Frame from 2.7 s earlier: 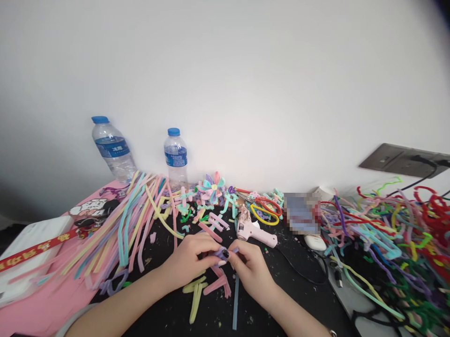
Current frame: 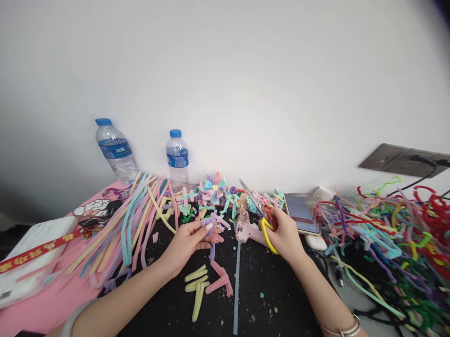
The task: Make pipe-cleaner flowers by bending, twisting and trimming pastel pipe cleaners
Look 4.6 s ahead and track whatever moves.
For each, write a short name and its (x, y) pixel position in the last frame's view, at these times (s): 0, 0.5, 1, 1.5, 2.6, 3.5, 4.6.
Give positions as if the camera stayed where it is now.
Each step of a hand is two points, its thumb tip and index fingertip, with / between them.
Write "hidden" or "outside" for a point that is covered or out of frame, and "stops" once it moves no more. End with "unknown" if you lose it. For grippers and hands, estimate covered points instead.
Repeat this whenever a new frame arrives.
folded purple pipe cleaner: (208, 224) (209, 228) (210, 230) (213, 230) (211, 237) (211, 236) (214, 226)
scissors with red and yellow handles: (262, 217) (246, 239) (247, 240) (248, 238) (243, 244) (244, 244) (274, 208)
left hand: (213, 225)/(217, 230) (215, 229)/(219, 236) (216, 233)/(221, 239) (217, 233)/(220, 241) (216, 236)/(218, 247) (218, 236)/(219, 246) (214, 229)/(216, 229)
right hand: (263, 222)/(266, 219) (250, 245)/(252, 239) (249, 250)/(256, 244) (251, 247)/(260, 246) (242, 255)/(250, 244) (241, 253)/(254, 247) (271, 215)/(275, 208)

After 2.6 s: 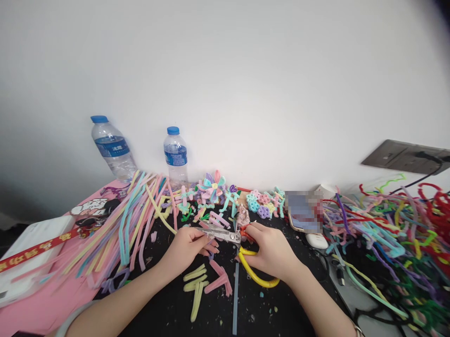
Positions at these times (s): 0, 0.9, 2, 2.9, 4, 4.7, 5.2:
folded purple pipe cleaner: (210, 236) (210, 235) (213, 225) (208, 221) stops
scissors with red and yellow handles: (243, 243) (243, 243) (274, 206) (247, 239) hidden (241, 253) (239, 253)
left hand: (215, 235)/(217, 246) (216, 235)/(218, 246) (213, 228)/(215, 228) (209, 222)/(207, 227) (206, 224)/(205, 228) (208, 230)/(204, 239) (206, 226)/(203, 232)
right hand: (241, 254)/(250, 243) (241, 252)/(253, 246) (272, 214)/(275, 206) (250, 236)/(239, 259) unknown

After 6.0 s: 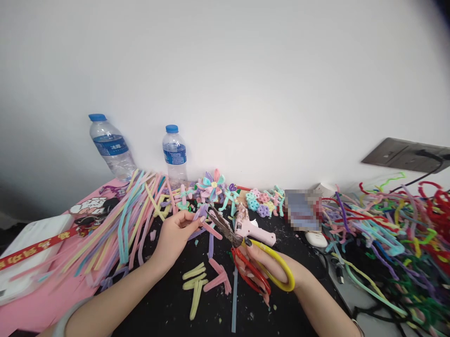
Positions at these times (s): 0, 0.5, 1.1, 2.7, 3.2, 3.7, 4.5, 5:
folded purple pipe cleaner: (201, 213) (202, 213) (205, 218) (203, 217) (198, 217) (197, 220) stops
scissors with red and yellow handles: (243, 246) (242, 245) (239, 247) hidden hidden (237, 249) (236, 249) (248, 230)
left hand: (202, 219)/(195, 225) (202, 221)/(196, 227) (202, 226)/(200, 230) (199, 219)/(205, 219) (202, 219)/(200, 222) (202, 219)/(201, 222) (203, 222)/(203, 225) (206, 221)/(206, 223)

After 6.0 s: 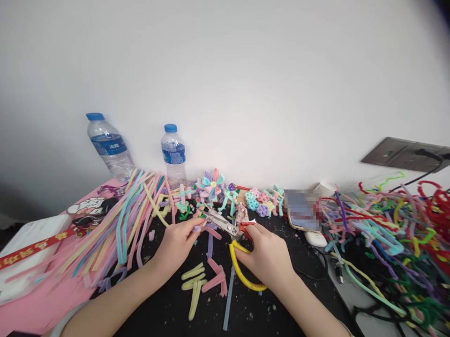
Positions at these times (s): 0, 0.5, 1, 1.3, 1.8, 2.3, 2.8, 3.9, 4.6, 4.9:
folded purple pipe cleaner: (198, 227) (199, 228) (199, 228) (199, 228) (198, 228) (193, 224) (197, 227) (196, 241) (206, 262) (210, 266)
scissors with red and yellow handles: (238, 237) (238, 238) (238, 238) (238, 240) (240, 243) (259, 213) (261, 206) (260, 210) stops
left hand: (200, 226)/(206, 222) (199, 226)/(207, 222) (199, 227)/(207, 222) (199, 226)/(207, 221) (200, 226)/(206, 221) (208, 222)/(210, 222) (215, 229)/(215, 230) (209, 238)/(215, 243) (212, 251)/(219, 253) (207, 238)/(215, 247)
right hand: (240, 244)/(246, 238) (240, 245)/(246, 240) (240, 247)/(248, 244) (240, 248)/(251, 252) (234, 247)/(252, 255) (261, 219)/(264, 208) (271, 213)/(265, 200) (221, 261)/(219, 266) (232, 245)/(230, 255) (234, 244)/(235, 258)

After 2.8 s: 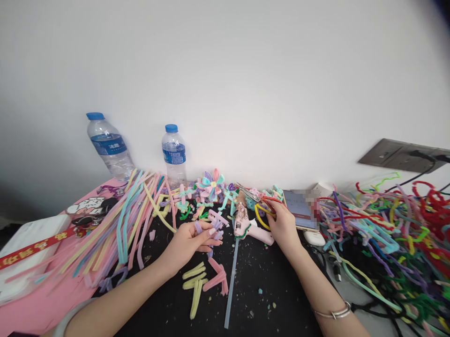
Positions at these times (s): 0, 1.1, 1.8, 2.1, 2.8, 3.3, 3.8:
folded purple pipe cleaner: (198, 227) (198, 240) (208, 261) (213, 265) stops
left hand: (216, 228)/(216, 230) (210, 238)/(216, 243) (213, 250)/(220, 252) (209, 238)/(217, 247) (185, 208)/(187, 211) (127, 199)/(133, 195) (130, 201)/(130, 201)
right hand: (271, 213)/(264, 200) (222, 260)/(221, 265) (233, 244)/(231, 254) (235, 243)/(236, 257) (236, 244)/(237, 254) stops

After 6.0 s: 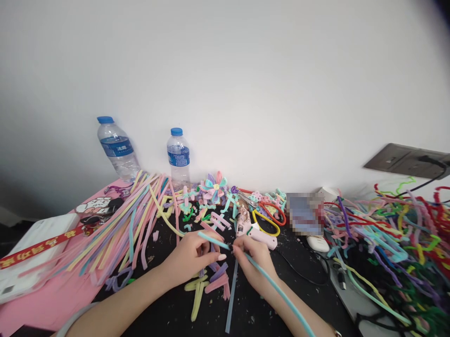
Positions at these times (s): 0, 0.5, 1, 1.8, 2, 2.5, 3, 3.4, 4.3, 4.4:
folded purple pipe cleaner: (217, 270) (213, 237) (210, 228) (211, 231) (211, 232) (210, 232) (208, 233) (218, 256) (214, 248) (215, 255)
long light blue pipe cleaner: (262, 271) (261, 264) (251, 273) (249, 280) (249, 280) (248, 284) (256, 282) (283, 249) (282, 206) (294, 218)
left hand: (224, 255)/(225, 249) (217, 236)/(219, 238) (212, 227)/(214, 223) (217, 232)/(219, 240) (217, 234)/(221, 240) (220, 239)/(217, 249) (219, 240)/(212, 252) (226, 270)/(215, 275) (222, 263)/(201, 272) (221, 268)/(195, 271)
right hand: (234, 246)/(235, 254) (244, 237)/(248, 251) (236, 249)/(243, 261) (231, 259)/(239, 269) (231, 259)/(238, 270) (230, 262)/(238, 272) (229, 258)/(235, 269) (229, 248)/(234, 264) (241, 237)/(245, 252) (244, 234)/(247, 249)

